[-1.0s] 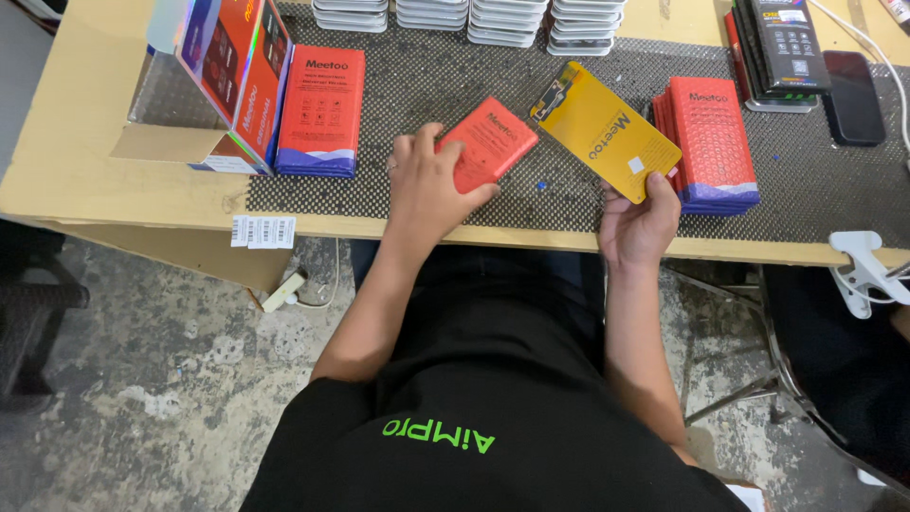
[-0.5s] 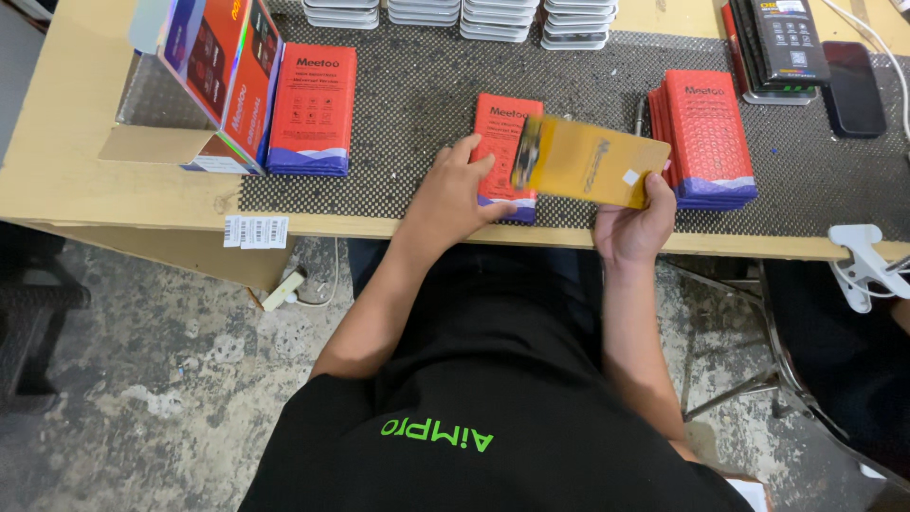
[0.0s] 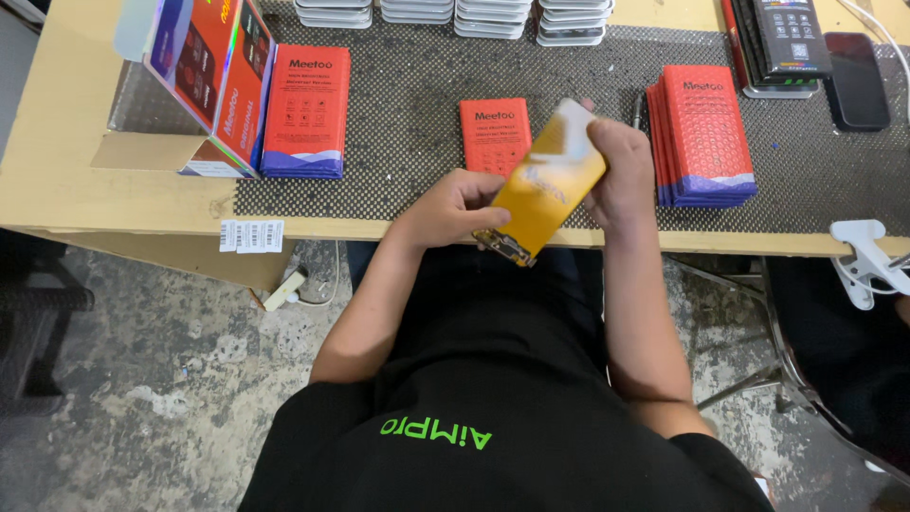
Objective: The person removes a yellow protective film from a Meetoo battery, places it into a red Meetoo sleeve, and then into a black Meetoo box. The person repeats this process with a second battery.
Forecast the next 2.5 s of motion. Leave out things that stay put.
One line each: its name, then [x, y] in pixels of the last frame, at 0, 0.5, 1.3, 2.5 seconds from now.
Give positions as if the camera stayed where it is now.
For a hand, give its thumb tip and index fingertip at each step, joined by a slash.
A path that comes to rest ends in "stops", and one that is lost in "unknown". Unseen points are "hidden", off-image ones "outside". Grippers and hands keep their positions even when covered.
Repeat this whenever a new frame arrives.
phone screen with yellow Meetoo film: [545, 182] [452, 135] [462, 153] [457, 149]
left hand: [517, 226]/[531, 209] [508, 180]/[474, 196] [504, 205]/[497, 181] [494, 199]/[489, 166]
right hand: [594, 137]/[587, 152] [518, 184]/[514, 170] [547, 174]/[538, 156] [539, 188]/[529, 159]

